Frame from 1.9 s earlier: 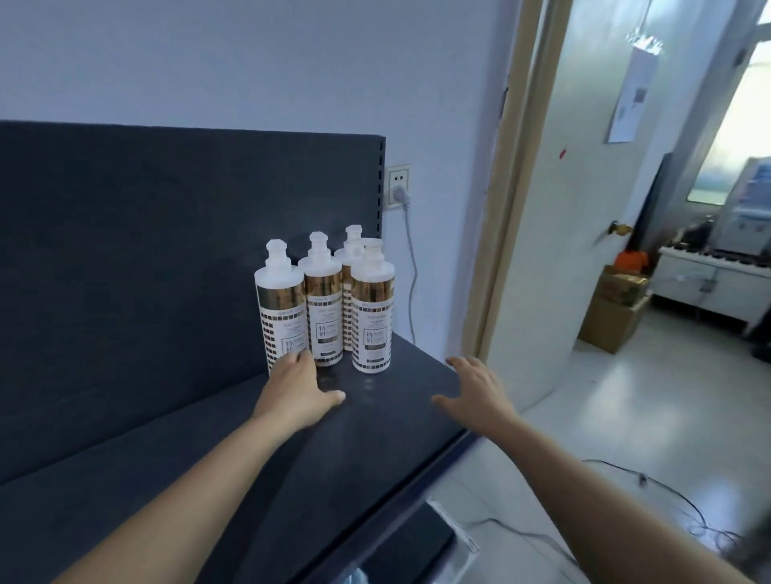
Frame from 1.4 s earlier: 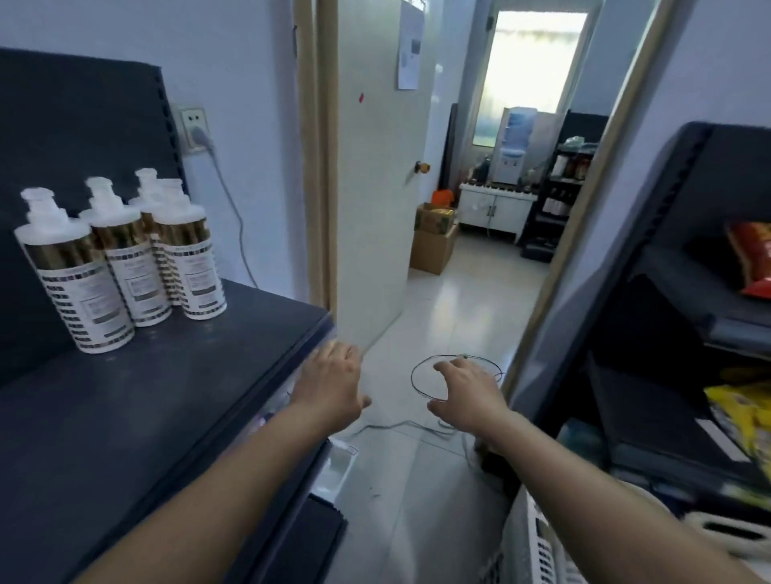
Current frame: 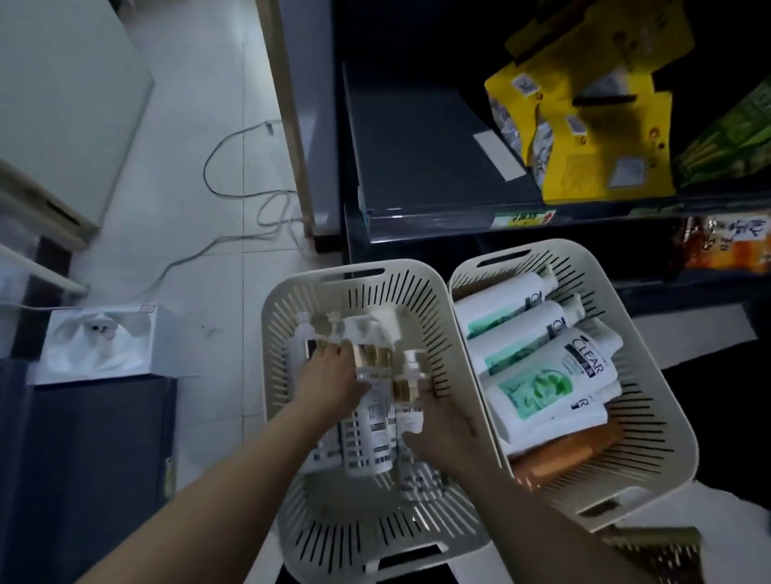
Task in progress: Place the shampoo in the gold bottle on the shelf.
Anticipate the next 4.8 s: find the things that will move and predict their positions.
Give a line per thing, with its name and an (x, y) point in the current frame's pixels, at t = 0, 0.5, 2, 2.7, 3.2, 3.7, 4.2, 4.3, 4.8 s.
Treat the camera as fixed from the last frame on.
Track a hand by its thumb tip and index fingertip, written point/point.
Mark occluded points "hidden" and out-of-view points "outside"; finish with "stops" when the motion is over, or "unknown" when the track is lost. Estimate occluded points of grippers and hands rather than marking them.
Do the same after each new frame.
white and gold pump bottle: (367, 407) (368, 412) outside hidden hidden hidden hidden hidden hidden
white and gold pump bottle: (417, 431) (416, 419) outside hidden hidden hidden hidden hidden hidden
left hand: (369, 377)/(347, 341) (392, 374)/(345, 326) outside unknown
right hand: (406, 428)/(414, 393) (396, 461)/(411, 450) outside/(109, 528) unknown

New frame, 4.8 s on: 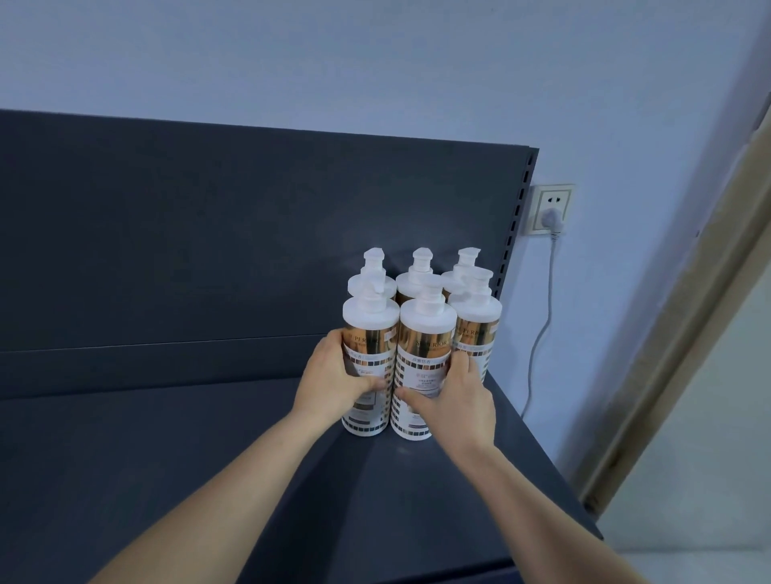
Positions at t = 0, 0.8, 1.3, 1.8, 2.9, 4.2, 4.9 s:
white and gold pump bottle: (369, 365) (371, 362) (385, 344) stops
left hand: (389, 384)/(361, 339) (366, 412)/(350, 377) (352, 493)/(352, 440) outside unknown
right hand: (397, 388)/(443, 361) (419, 397)/(438, 384) (428, 510)/(450, 471) outside unknown

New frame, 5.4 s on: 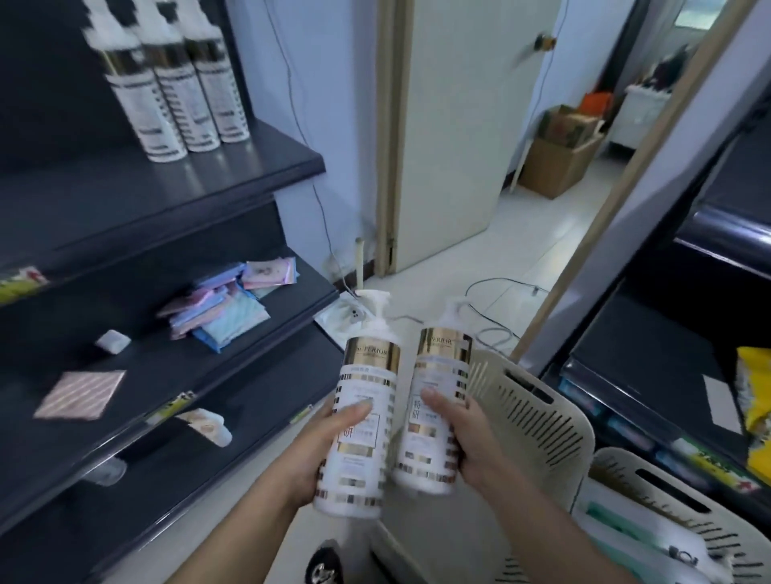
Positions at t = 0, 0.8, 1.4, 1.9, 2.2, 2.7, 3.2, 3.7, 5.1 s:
white and gold pump bottle: (359, 421) outside outside outside (4, 67) (25, 58) (22, 44) (28, 54) outside
white and gold pump bottle: (434, 407) (208, 287) (122, 183) (118, 125) (111, 126) (115, 134) (106, 128) (105, 127) (101, 117)
left hand: (383, 417)/(378, 401) (30, 284)/(56, 266) outside (24, 102)/outside (52, 104)/(27, 78) (81, 104)/(61, 78) (74, 92)/(60, 77) (71, 111)/(62, 90) (149, 181)/(137, 156)
right hand: (416, 405)/(418, 394) (158, 279)/(187, 267) (57, 169)/(91, 144) (74, 121)/(89, 89) (77, 127)/(83, 89) (77, 129)/(85, 92) (65, 118)/(78, 84) (59, 112)/(86, 87) (221, 198)/(230, 179)

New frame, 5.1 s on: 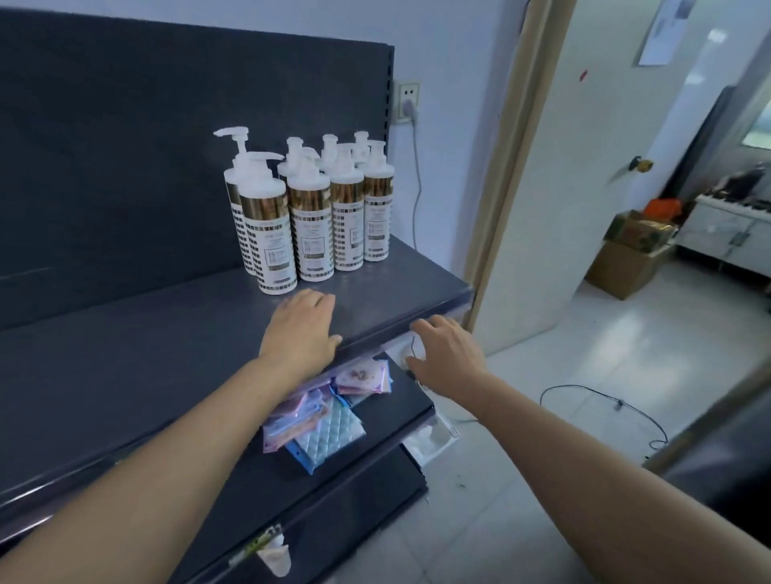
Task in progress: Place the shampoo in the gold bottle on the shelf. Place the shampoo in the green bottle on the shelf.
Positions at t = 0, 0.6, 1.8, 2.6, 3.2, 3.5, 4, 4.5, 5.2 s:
white and gold pump bottle: hidden hidden outside outside outside outside outside (379, 463) (266, 287)
white and green CLEAR shampoo bottle: hidden outside outside outside outside outside outside (513, 456) (367, 277)
left hand: (342, 331)/(331, 301) (512, 550)/(515, 497) outside outside outside outside outside (413, 485)/(393, 409) (291, 285)/(275, 253)
right hand: (408, 352)/(413, 328) outside/(601, 551) outside outside outside outside outside (470, 438)/(505, 388) (346, 287)/(371, 245)

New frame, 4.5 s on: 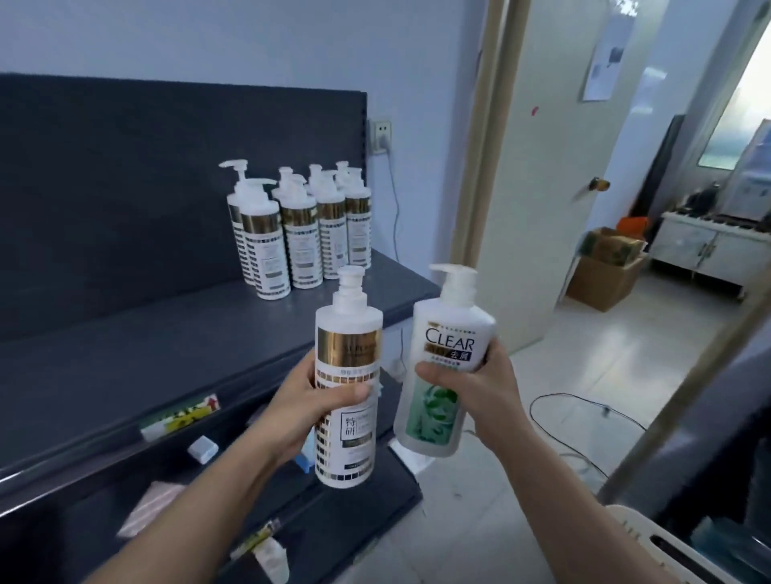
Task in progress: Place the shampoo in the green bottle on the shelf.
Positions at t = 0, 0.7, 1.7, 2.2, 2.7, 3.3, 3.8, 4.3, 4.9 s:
white and gold pump bottle: (347, 394) (261, 277) (268, 266) (269, 261) (279, 251) stops
white and green CLEAR shampoo bottle: (442, 376) (339, 264) (306, 245) (304, 247) (215, 263) (176, 256) (178, 245) stops
left hand: (370, 399)/(360, 361) (279, 269)/(267, 251) (284, 268)/(270, 250) (287, 261)/(264, 242) (190, 272)/(203, 263) (186, 284)/(170, 256) (187, 269)/(169, 254) (177, 272)/(168, 255) (191, 316)/(179, 300)
right hand: (418, 377)/(448, 344) (323, 275)/(343, 244) (300, 259)/(302, 230) (298, 261)/(298, 236) (200, 282)/(212, 243) (164, 274)/(183, 243) (167, 261)/(192, 239) (180, 259)/(196, 238) (213, 303)/(217, 272)

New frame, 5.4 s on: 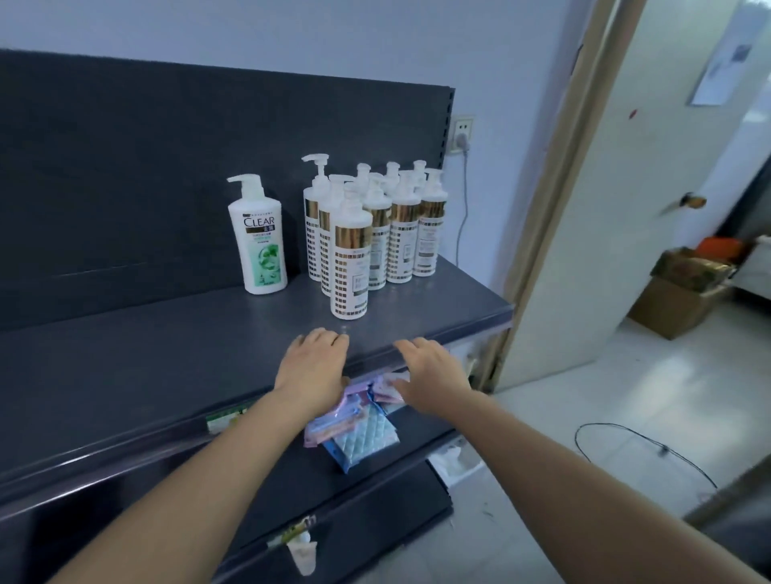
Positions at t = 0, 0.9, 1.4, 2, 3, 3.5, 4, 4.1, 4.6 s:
white and green CLEAR shampoo bottle: hidden outside outside outside outside outside outside (468, 562) (268, 372)
white and green CLEAR shampoo bottle: hidden hidden outside outside outside outside outside (572, 577) (369, 385)
left hand: (349, 373)/(347, 332) outside outside outside outside outside outside/(527, 538) outside/(469, 494) (284, 374)/(275, 332)
right hand: (399, 377)/(401, 347) outside outside outside outside outside outside/(648, 541) (574, 570)/(590, 494) (354, 371)/(382, 320)

